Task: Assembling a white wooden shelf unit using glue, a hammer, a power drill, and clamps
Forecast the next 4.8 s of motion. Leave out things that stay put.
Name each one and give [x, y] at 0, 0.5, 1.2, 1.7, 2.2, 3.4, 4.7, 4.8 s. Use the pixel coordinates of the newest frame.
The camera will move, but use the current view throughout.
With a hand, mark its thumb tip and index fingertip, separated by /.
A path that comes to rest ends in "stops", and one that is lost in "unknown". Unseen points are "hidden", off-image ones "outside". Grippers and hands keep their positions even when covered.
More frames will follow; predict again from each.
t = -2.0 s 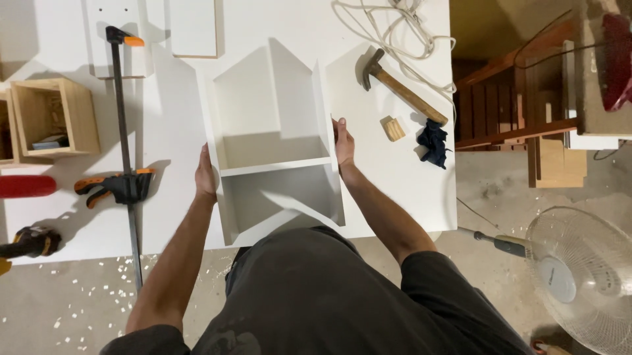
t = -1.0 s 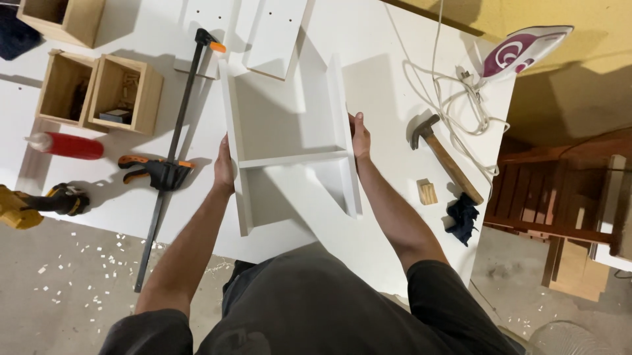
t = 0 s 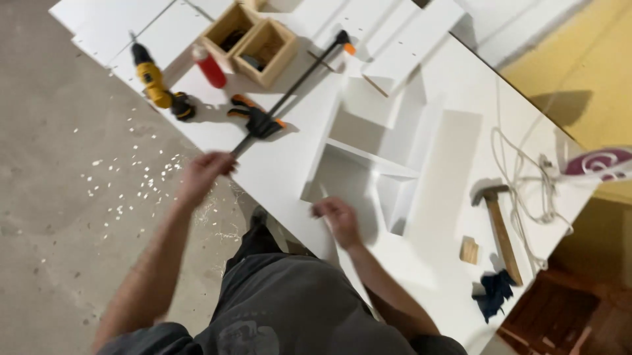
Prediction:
small plain white panel: hidden outside outside [176, 34] [213, 179] [349, 214] [344, 211] [344, 213]
left hand: [232, 157]/[233, 156] outside outside unknown
right hand: [321, 206]/[314, 208] [247, 165]/[249, 172] [243, 160]/[241, 167] [243, 160]/[242, 166] [244, 242]/[250, 234] [368, 220]/[363, 210] [377, 234]/[382, 219] [375, 237]/[383, 217]

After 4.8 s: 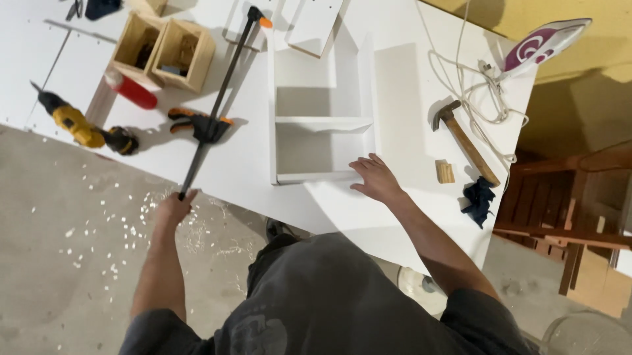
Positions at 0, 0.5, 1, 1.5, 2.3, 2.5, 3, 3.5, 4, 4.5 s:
black and orange bar clamp: [208, 128] [202, 127] [218, 129] [230, 160] [249, 161] stops
left hand: [198, 188]/[185, 203] [183, 191]/[184, 200] [148, 175]/[141, 177] [231, 163]/[218, 163] [251, 171]/[242, 161] [254, 171]/[244, 162] [253, 172]/[241, 163] [251, 173]/[239, 163] [250, 173]/[238, 162] [248, 173]/[235, 158]
right hand: [351, 186]/[351, 165] [336, 177]/[348, 146] [420, 95]/[434, 75] [411, 133]/[399, 133] [397, 149]/[388, 152] [394, 151]/[386, 153] [371, 134]/[375, 136] [224, 107]/[227, 135] [224, 110]/[226, 135] [301, 143]/[302, 135]

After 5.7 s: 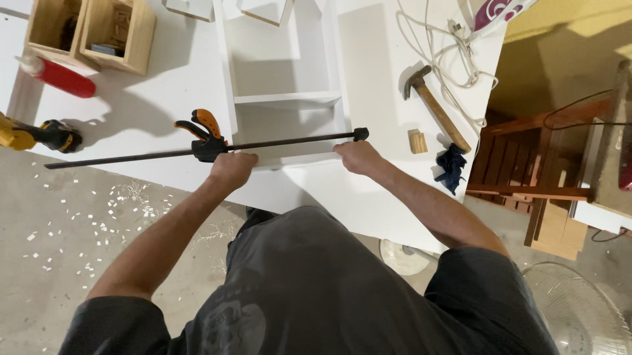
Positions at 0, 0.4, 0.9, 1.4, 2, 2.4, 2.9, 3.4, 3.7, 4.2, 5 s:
black and orange bar clamp: [209, 149] [209, 149] [209, 149] [209, 149] [207, 150] [206, 157] [210, 160] [205, 162] [200, 163] [197, 162] [208, 163]
left hand: [242, 166]/[251, 166] [244, 167]/[250, 168] [246, 171]/[251, 165] [247, 174]/[251, 164] [246, 178]/[252, 140] [247, 165]/[252, 150] [211, 176]/[196, 172] [219, 169]/[201, 161] [217, 170]/[197, 167] [212, 172]/[195, 167] [231, 178]/[224, 178]
right hand: [346, 159]/[338, 155] [345, 158]/[335, 154] [346, 161]/[337, 153] [345, 164]/[337, 154] [349, 165]/[342, 135] [346, 160]/[344, 142] [348, 159]/[347, 135] [185, 151]/[177, 142] [157, 148]/[177, 171] [164, 136]/[180, 169] [346, 156]/[349, 158]

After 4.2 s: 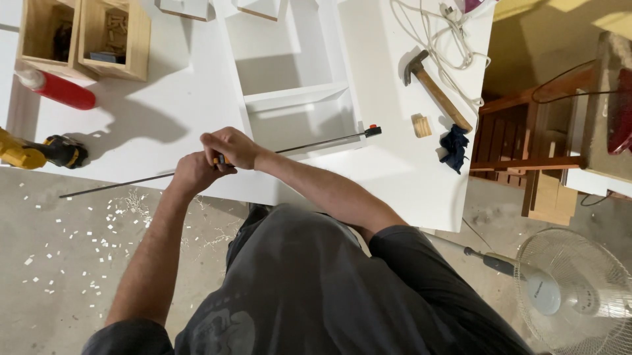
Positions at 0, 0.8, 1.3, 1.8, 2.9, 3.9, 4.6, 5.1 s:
narrow white panel with holes: [7, 77] [7, 77] [7, 77] [7, 77] [7, 77] outside outside outside
left hand: [233, 170]/[214, 166] [255, 174]/[246, 175] [273, 160]/[255, 169] [268, 161]/[253, 169] [145, 236]/[139, 232] outside outside outside
right hand: [199, 135]/[213, 168] [364, 142]/[366, 144] [364, 140]/[365, 149] [362, 143]/[364, 151] [228, 222]/[225, 224] [6, 205]/[17, 215] outside/[12, 209] outside/[3, 216]

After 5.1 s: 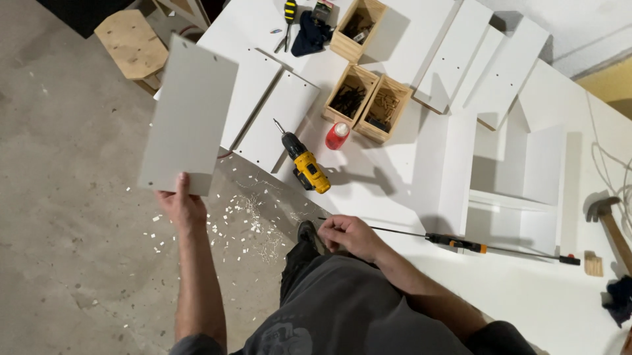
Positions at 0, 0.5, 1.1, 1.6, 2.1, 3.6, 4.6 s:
narrow white panel with holes: [190, 116] [456, 184] [548, 329] [551, 342] [539, 333] [394, 316] [273, 143]
left hand: [186, 173]/[171, 176] [389, 232]/[379, 205] [530, 333]/[492, 302] [529, 348]/[510, 339] [533, 349]/[510, 332] [381, 344]/[384, 346] [212, 125]/[204, 136]
right hand: [322, 230]/[321, 235] [449, 228]/[452, 219] outside outside/[601, 352] outside/[593, 345] outside/[425, 352] [267, 187]/[271, 184]

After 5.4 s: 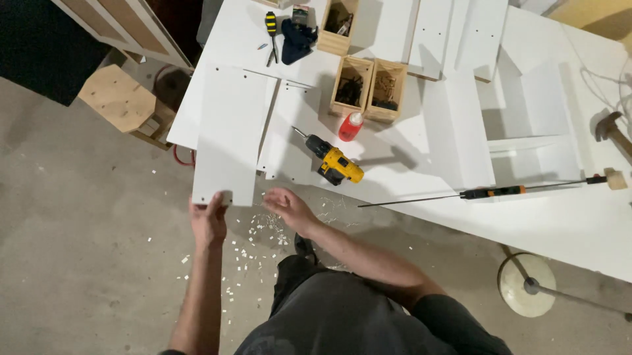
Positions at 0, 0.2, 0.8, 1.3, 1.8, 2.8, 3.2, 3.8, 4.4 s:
wide white panel with holes: [231, 136] [296, 169] [540, 293] [626, 274] [551, 211] [540, 200] [542, 199] stops
left hand: [221, 189]/[208, 189] [276, 235]/[258, 224] [496, 287]/[476, 269] [498, 263]/[491, 251] [491, 221]/[484, 210] [491, 209]/[479, 206] [492, 212]/[475, 202] [408, 94]/[407, 96] [350, 91]/[347, 91]
right hand: [264, 204]/[269, 190] [304, 204]/[306, 188] [544, 299]/[544, 281] [605, 275]/[609, 264] [535, 213]/[529, 206] [564, 200]/[567, 195] [565, 206]/[574, 198] [553, 226]/[553, 230] [528, 209]/[523, 210]

